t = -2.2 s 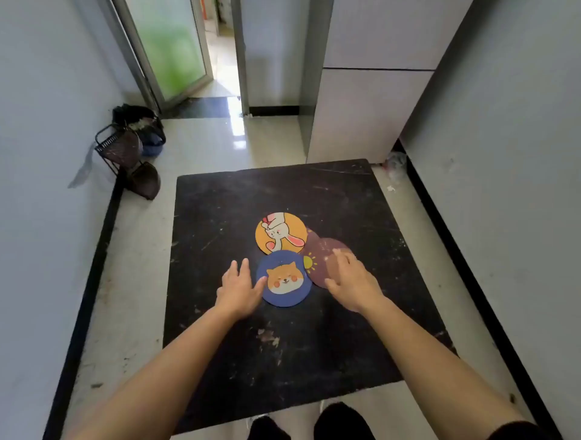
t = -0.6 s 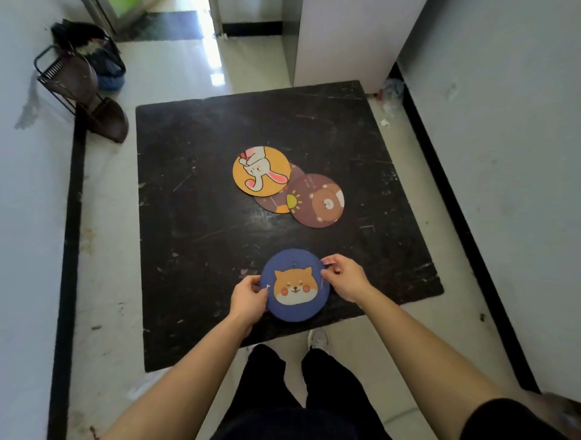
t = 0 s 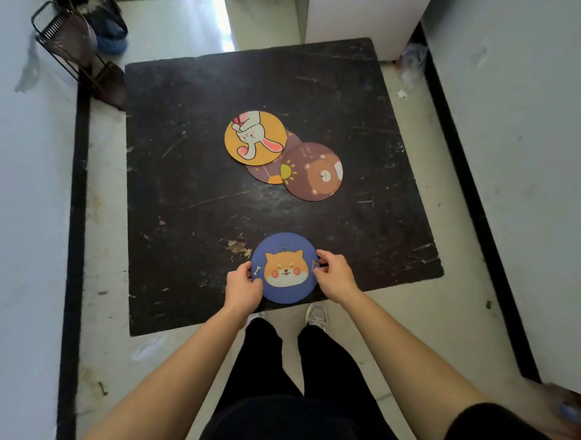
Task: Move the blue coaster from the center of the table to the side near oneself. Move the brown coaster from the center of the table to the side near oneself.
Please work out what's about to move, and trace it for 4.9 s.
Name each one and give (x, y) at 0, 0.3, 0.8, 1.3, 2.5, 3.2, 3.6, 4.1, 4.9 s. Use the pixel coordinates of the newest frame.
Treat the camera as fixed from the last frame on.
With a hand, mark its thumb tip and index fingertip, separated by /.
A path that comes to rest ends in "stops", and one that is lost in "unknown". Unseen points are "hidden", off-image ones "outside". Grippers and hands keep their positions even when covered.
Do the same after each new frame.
brown coaster with bear and sun: (311, 171) (311, 171) (311, 171) (311, 171) (311, 171) (311, 171) (311, 171) (324, 165) (379, 146)
left hand: (256, 280)/(250, 264) (257, 260)/(241, 247) outside outside outside (375, 75)/(343, 99) (333, 160)/(319, 195) (333, 181)/(334, 180) (390, 170)/(384, 178)
right hand: (317, 266)/(319, 250) (318, 247)/(328, 229) (407, 12)/outside outside outside (351, 10)/outside (328, 118)/(300, 112) (322, 139)/(321, 146) (378, 118)/(369, 121)

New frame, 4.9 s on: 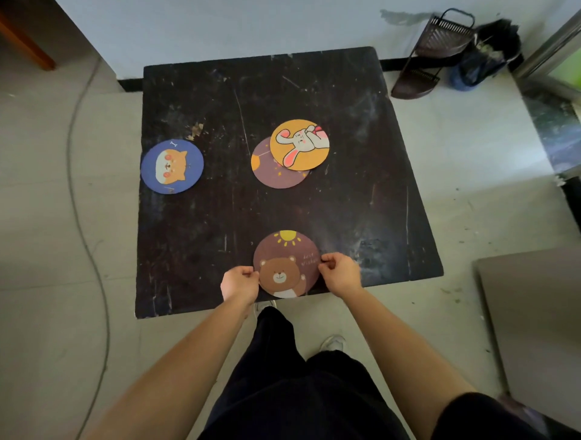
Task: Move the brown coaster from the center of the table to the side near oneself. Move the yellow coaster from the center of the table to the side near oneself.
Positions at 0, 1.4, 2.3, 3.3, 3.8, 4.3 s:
left hand: (256, 272)/(254, 270) outside outside outside (377, 97)/(354, 120) (321, 153)/(311, 178)
right hand: (321, 265)/(323, 260) outside outside outside (360, 40)/(330, 14) (312, 120)/(287, 112)

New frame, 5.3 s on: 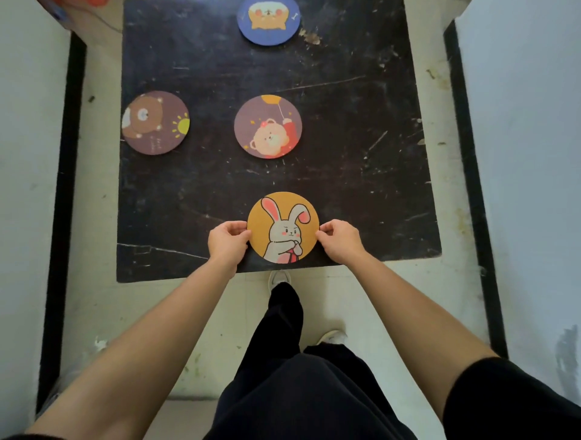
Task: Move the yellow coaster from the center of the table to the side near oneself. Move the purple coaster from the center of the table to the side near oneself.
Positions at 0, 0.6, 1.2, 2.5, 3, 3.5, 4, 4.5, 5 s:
purple coaster with bear and balloon: (268, 126) (268, 126) (268, 126) (268, 126) (268, 126) (268, 126) (285, 129) (330, 104) (382, 117)
left hand: (249, 231)/(247, 226) (246, 234)/(242, 229) (283, 71)/(257, 25) (459, 35)/(409, 23) (360, 34)/(313, 41) (279, 125)/(257, 155) (283, 147)/(275, 169) (343, 125)/(343, 130) (397, 140)/(401, 139)
right hand: (317, 229)/(319, 230) (314, 234)/(323, 233) (416, 69)/(463, 20) outside outside (284, 76)/(250, 48) (281, 96)/(280, 100) (319, 69)/(311, 73) (370, 81)/(361, 89)

